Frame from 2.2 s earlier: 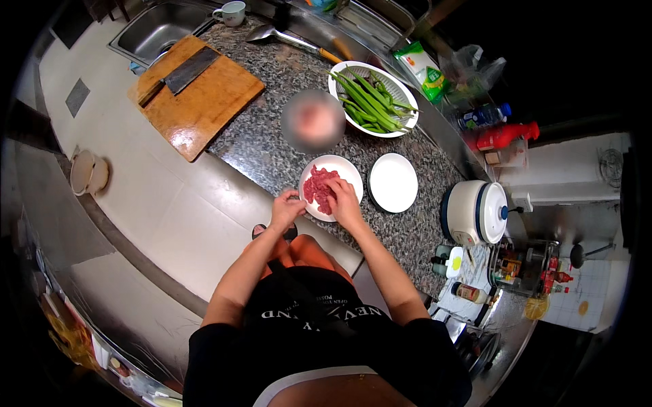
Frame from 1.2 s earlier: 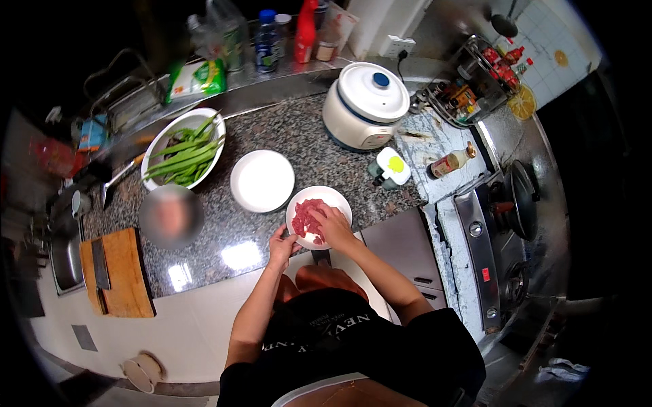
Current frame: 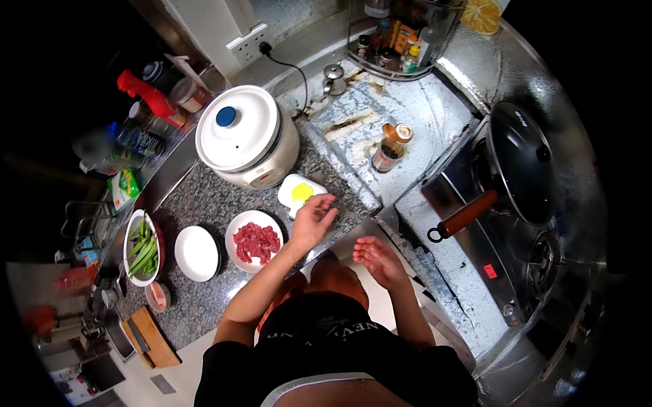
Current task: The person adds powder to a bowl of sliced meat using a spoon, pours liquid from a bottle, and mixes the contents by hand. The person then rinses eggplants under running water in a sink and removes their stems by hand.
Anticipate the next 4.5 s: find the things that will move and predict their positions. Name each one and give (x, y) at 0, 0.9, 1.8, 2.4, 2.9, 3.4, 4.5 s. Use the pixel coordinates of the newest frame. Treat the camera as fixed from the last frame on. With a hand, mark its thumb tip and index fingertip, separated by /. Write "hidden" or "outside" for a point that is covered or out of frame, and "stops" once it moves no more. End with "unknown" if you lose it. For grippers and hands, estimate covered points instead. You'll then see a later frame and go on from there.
small steel oil pot with spout: (334, 79) (334, 79) (334, 80) (344, 71) (232, 244) (223, 288) (238, 275)
left hand: (334, 211)/(331, 200) (270, 243)/(270, 241) (322, 91)/(325, 96) (330, 92)/(336, 100) (217, 269)/(227, 279) (219, 303)/(227, 310) (230, 287)/(236, 295)
right hand: (372, 248)/(361, 241) (360, 232)/(353, 231) (388, 253)/(382, 249) (378, 239)/(372, 237) (349, 230)/(342, 232) (311, 257)/(305, 255) (310, 259)/(307, 254)

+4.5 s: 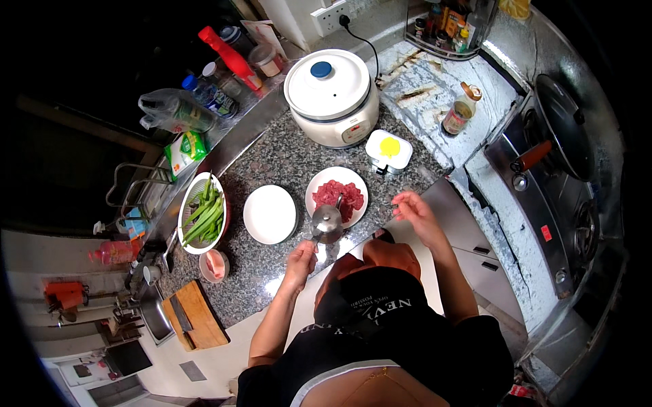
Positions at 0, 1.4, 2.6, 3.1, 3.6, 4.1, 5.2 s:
small steel oil pot with spout: (327, 224) (324, 218) (306, 216) (329, 227) (302, 225) (324, 212) (274, 147)
left hand: (310, 243)/(315, 253) (303, 238)/(308, 249) (289, 235)/(294, 246) (307, 245)/(311, 256) (285, 242)/(292, 252) (302, 228)/(306, 240) (272, 167)/(281, 170)
right hand: (401, 205)/(397, 201) (400, 201)/(396, 196) (393, 199)/(388, 194) (398, 202)/(394, 196) (391, 201)/(387, 197) (402, 203)/(398, 199) (391, 215)/(386, 212)

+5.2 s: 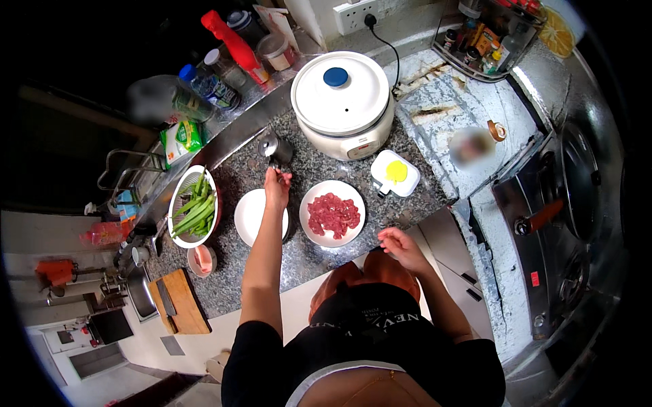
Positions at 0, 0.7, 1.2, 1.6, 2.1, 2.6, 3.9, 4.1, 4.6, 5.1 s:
white bowl of sliced red meat: (332, 214) (332, 214) (333, 211) (324, 196) (319, 198) (314, 201) stops
left hand: (269, 168)/(278, 172) (297, 222)/(289, 216) (330, 239)/(320, 233) (323, 220)/(318, 219) (277, 307)/(282, 303) (242, 368)/(244, 364) (197, 366)/(200, 365) (198, 366)/(201, 365) (192, 361)/(195, 360) (182, 359)/(184, 358)
right hand: (386, 241)/(381, 236) (361, 227)/(363, 226) (367, 219)/(361, 209) (369, 219)/(362, 209) (272, 274)/(264, 270) (203, 342)/(197, 340) (133, 294)/(133, 290) (130, 288)/(130, 284) (141, 295)/(143, 292) (159, 286)/(159, 284)

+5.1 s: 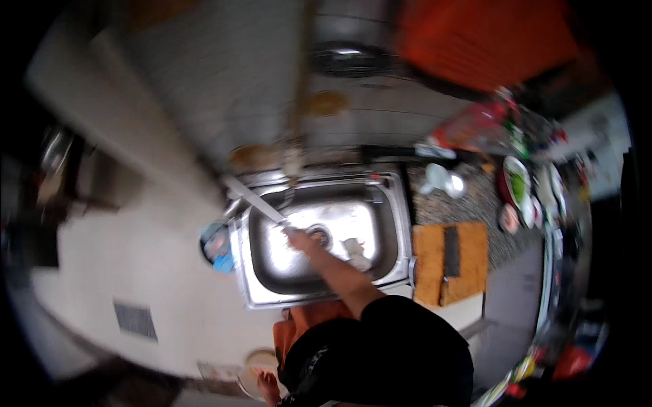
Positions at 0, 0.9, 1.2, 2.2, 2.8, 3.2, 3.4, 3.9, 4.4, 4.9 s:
left hand: (269, 373)/(268, 371) (252, 368)/(256, 365) (252, 371)/(258, 368) (260, 366)/(263, 366) (272, 343)/(270, 341) (351, 327)/(352, 327) (393, 314)/(393, 314) (386, 316)/(386, 308) (420, 307)/(413, 307) (442, 305)/(435, 306)
right hand: (287, 237)/(285, 233) (285, 227)/(284, 226) (284, 228)/(280, 232) (290, 235)/(286, 231) (387, 270)/(390, 257) (433, 268)/(431, 264) (445, 270)/(444, 261) (494, 234)/(493, 228) (506, 171)/(505, 169) (512, 167)/(512, 168)

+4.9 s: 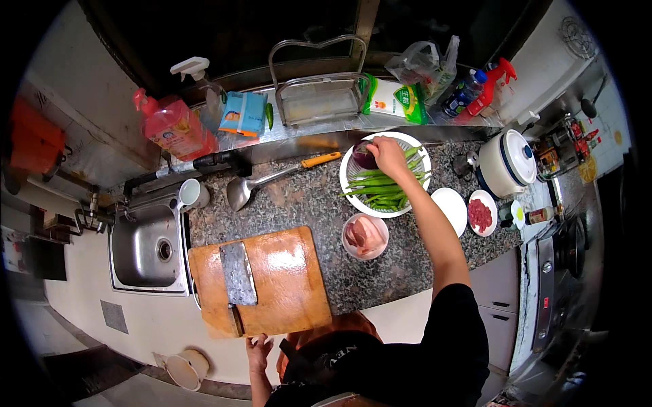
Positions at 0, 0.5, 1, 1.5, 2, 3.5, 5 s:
round purple eggplant: (364, 156) (284, 242) (289, 211) stops
small purple eggplant: hidden hidden hidden (371, 157) (375, 147) (273, 224) (273, 224)
left hand: (265, 338)/(260, 337) (288, 307)/(283, 299) (285, 320)/(280, 315) (284, 329)/(278, 323) (285, 324)/(280, 319) (288, 329)/(283, 324) (183, 333)/(186, 315)
right hand: (368, 148)/(375, 150) (281, 229)/(287, 226) (363, 159)/(365, 159) (378, 165)/(380, 151) (373, 152)/(378, 138) (369, 174)/(363, 165) (220, 338)/(204, 315)

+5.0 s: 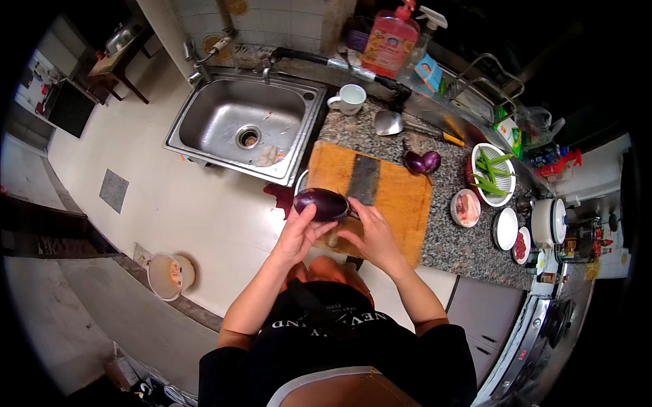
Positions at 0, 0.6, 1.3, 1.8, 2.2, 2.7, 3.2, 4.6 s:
oval purple eggplant with a scar: (321, 205) (271, 178) (247, 126) (228, 122) (222, 120) (221, 123) (227, 122) (207, 111)
left hand: (315, 208)/(320, 192) (278, 189)/(271, 165) (241, 130)/(250, 119) (221, 133)/(231, 124) (215, 130)/(223, 122) (214, 130)/(223, 126) (219, 133)/(226, 119) (198, 116)/(223, 111)
right hand: (347, 232)/(356, 197) (294, 187)/(288, 175) (263, 138)/(267, 137) (239, 132)/(243, 121) (229, 127)/(238, 122) (231, 129)/(239, 127) (235, 133)/(241, 127) (242, 114)/(236, 116)

